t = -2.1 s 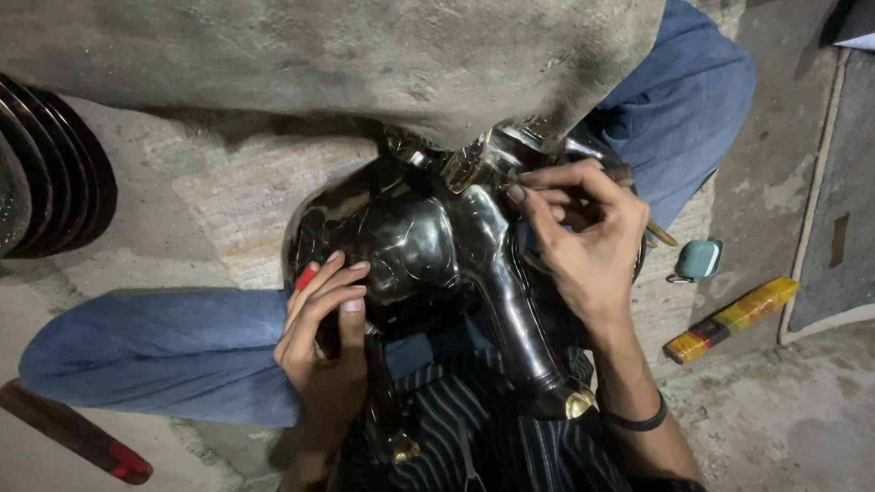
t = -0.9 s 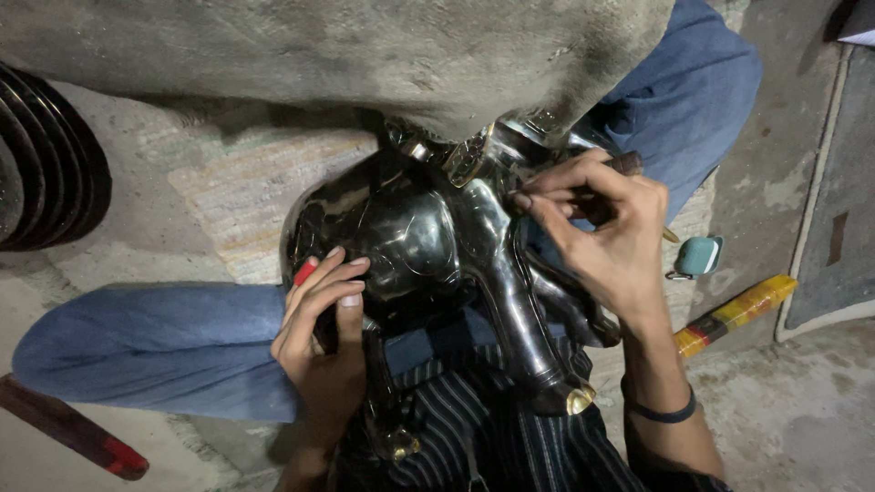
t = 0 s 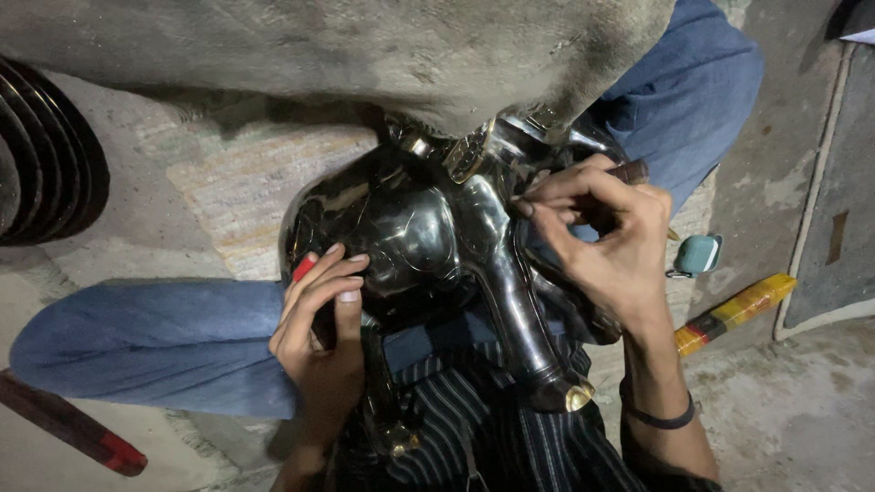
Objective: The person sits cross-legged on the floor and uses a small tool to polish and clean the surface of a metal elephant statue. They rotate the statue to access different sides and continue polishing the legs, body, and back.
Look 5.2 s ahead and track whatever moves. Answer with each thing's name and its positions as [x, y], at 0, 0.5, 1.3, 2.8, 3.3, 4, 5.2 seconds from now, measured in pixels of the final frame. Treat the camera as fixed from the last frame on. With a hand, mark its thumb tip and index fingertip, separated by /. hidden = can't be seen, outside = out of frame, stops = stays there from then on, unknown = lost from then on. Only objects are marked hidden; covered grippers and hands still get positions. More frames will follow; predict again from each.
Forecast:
black and gold metal elephant statue: [444, 232] [444, 232] [442, 236] [421, 268] stops
small tool with dark wooden handle: [582, 186] [582, 198] [600, 221] [566, 277] [563, 284] [572, 290] [562, 273]
left hand: [353, 286]/[357, 281] [354, 285]/[359, 281] [350, 288]/[357, 286] [330, 317]/[340, 308] [332, 314]/[342, 307] stops
right hand: [540, 204]/[539, 195] [540, 210]/[536, 201] [546, 223]/[555, 204] [522, 279]/[516, 269] [519, 291]/[511, 285] [513, 293]/[519, 283] [527, 287]/[523, 291]

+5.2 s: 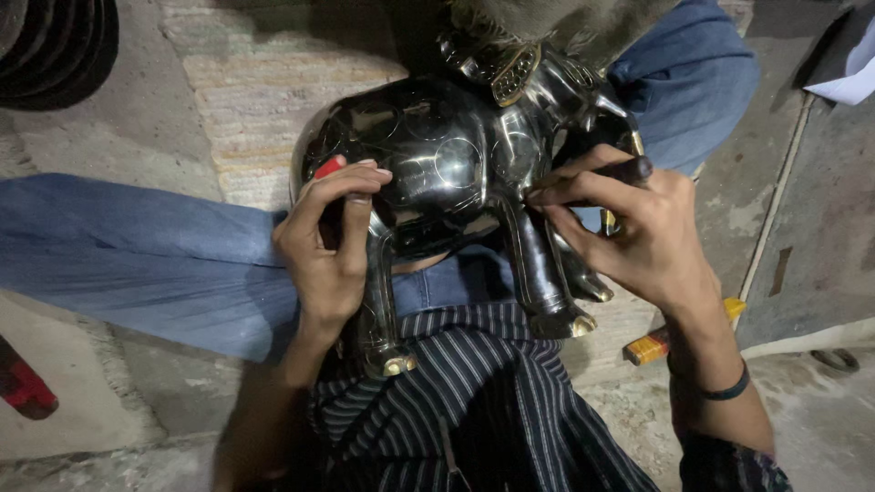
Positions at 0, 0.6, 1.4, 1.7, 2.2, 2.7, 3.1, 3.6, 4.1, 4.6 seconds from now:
small tool with dark wooden handle: [591, 182] [602, 179] [623, 198] [624, 200] [625, 219] [623, 237] [617, 245] [612, 262] [605, 269] [677, 269]
right hand: [552, 199]/[550, 197] [561, 209]/[558, 203] [574, 219]/[579, 213] [571, 217]/[578, 211] [573, 227]/[580, 217] [565, 232]/[576, 230] [570, 233]/[574, 230] [566, 253]/[565, 244] [556, 271]/[557, 262] [612, 246]/[622, 235]

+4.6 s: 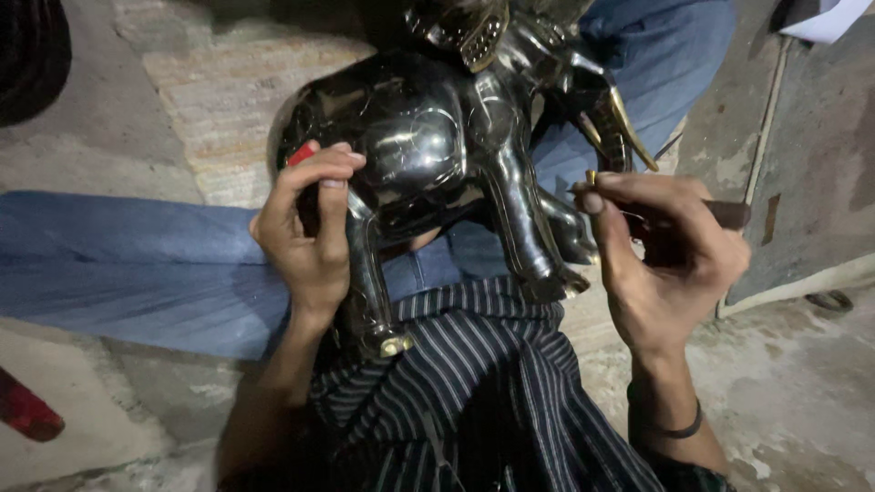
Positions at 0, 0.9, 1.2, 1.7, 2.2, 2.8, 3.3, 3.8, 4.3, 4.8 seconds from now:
small tool with dark wooden handle: [670, 209] [603, 216] [605, 215] [607, 203] [619, 202] [627, 218] [634, 240] [631, 249] [632, 262] [629, 276]
right hand: [603, 195]/[612, 181] [551, 228]/[551, 217] [557, 226]/[556, 219] [558, 232]/[559, 222] [571, 232]/[573, 224] [577, 240]/[583, 230] [579, 243]/[590, 229] [576, 248]/[578, 237] [580, 257]/[581, 246] [577, 269]/[579, 258]

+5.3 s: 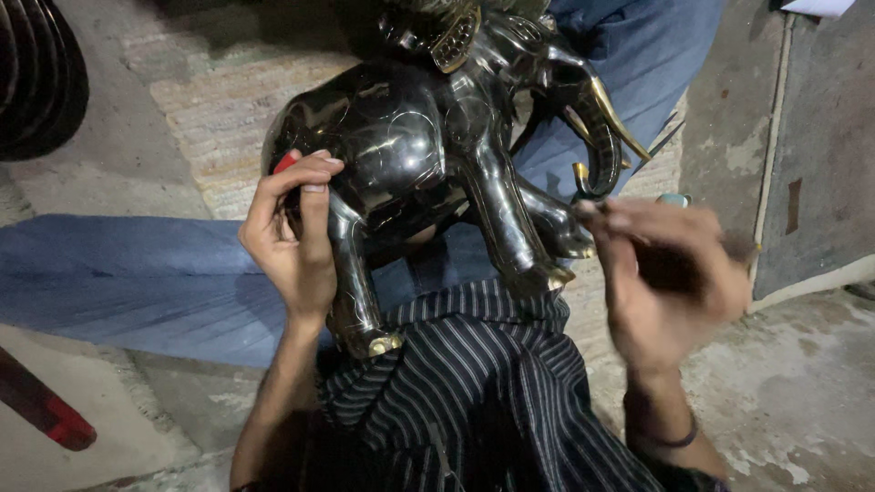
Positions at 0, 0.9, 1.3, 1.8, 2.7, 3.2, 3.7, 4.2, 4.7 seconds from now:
small tool with dark wooden handle: [670, 230] [606, 204] [608, 209] [608, 205] [601, 195] [607, 205] [607, 204] [605, 198] [615, 187]
right hand: [602, 220]/[616, 218] [552, 229]/[558, 213] [556, 237]/[556, 223] [562, 242]/[565, 236] [566, 243]/[563, 234] [564, 236]/[566, 227] [563, 242]/[567, 234] [570, 243]/[567, 235] [582, 234]/[581, 222]

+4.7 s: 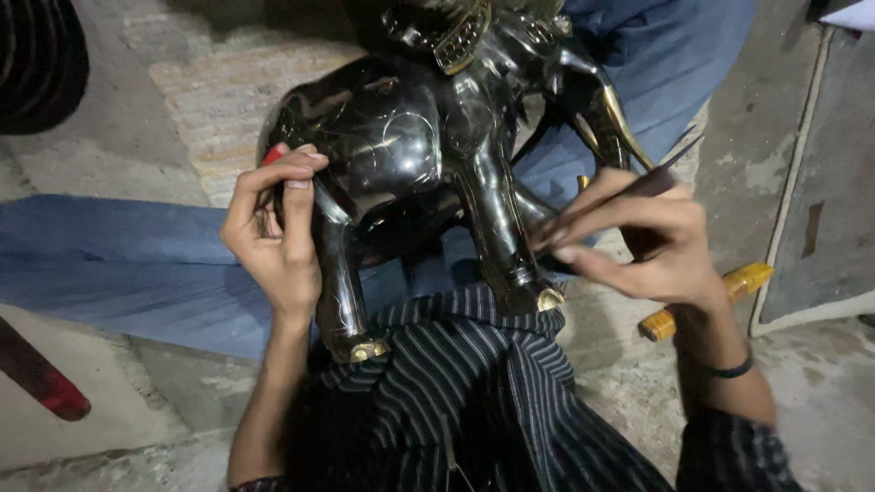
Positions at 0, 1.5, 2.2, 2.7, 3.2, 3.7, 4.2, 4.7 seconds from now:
black and gold metal elephant statue: [418, 145] [388, 200] [406, 172] [404, 165] [366, 183] [338, 182] [362, 187] [352, 174]
small tool with dark wooden handle: [608, 209] [635, 203] hidden hidden hidden hidden hidden hidden
left hand: [299, 173]/[305, 170] [249, 301]/[249, 288] [314, 336]/[340, 318] [311, 321]/[324, 308] [187, 300]/[169, 248] [91, 366]/[149, 233] [171, 406]/[236, 305] [106, 334]/[189, 274]
right hand: [570, 256]/[570, 243] [623, 203]/[637, 178] [585, 215]/[604, 172] [572, 167]/[579, 160] [562, 250]/[545, 220] [535, 211]/[576, 197] [572, 183]/[599, 135] [626, 137]/[684, 122]

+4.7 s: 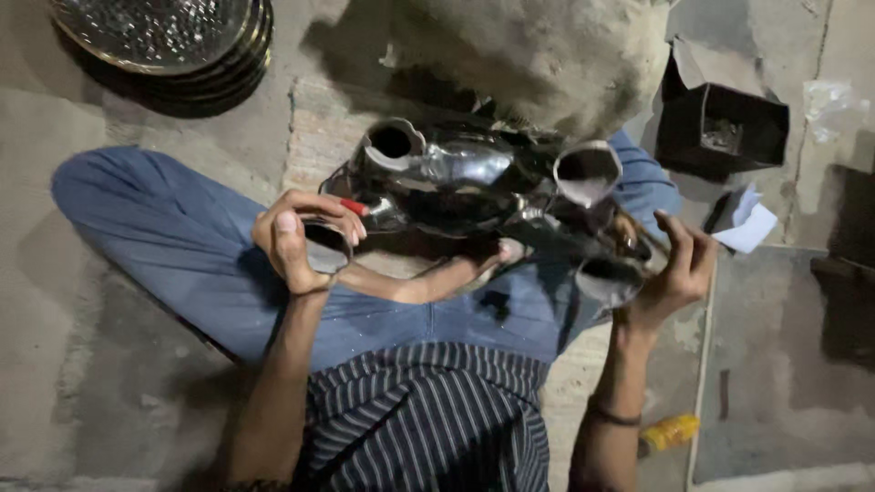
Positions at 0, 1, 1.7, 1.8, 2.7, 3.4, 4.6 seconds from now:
black and gold metal elephant statue: [479, 182] [476, 187] [444, 171] [444, 176] [458, 167] [476, 170] [475, 158]
left hand: [283, 215]/[335, 211] [268, 205]/[323, 207] [205, 137]/[263, 145] [214, 123]/[262, 132] [220, 115]/[254, 131] [196, 110]/[245, 105] [518, 215]/[522, 196]
right hand: [629, 225]/[665, 218] [657, 226]/[662, 230] [651, 158]/[654, 133] [632, 171]/[656, 142] [689, 156]/[651, 141] [612, 144]/[585, 130] [666, 171]/[631, 159]

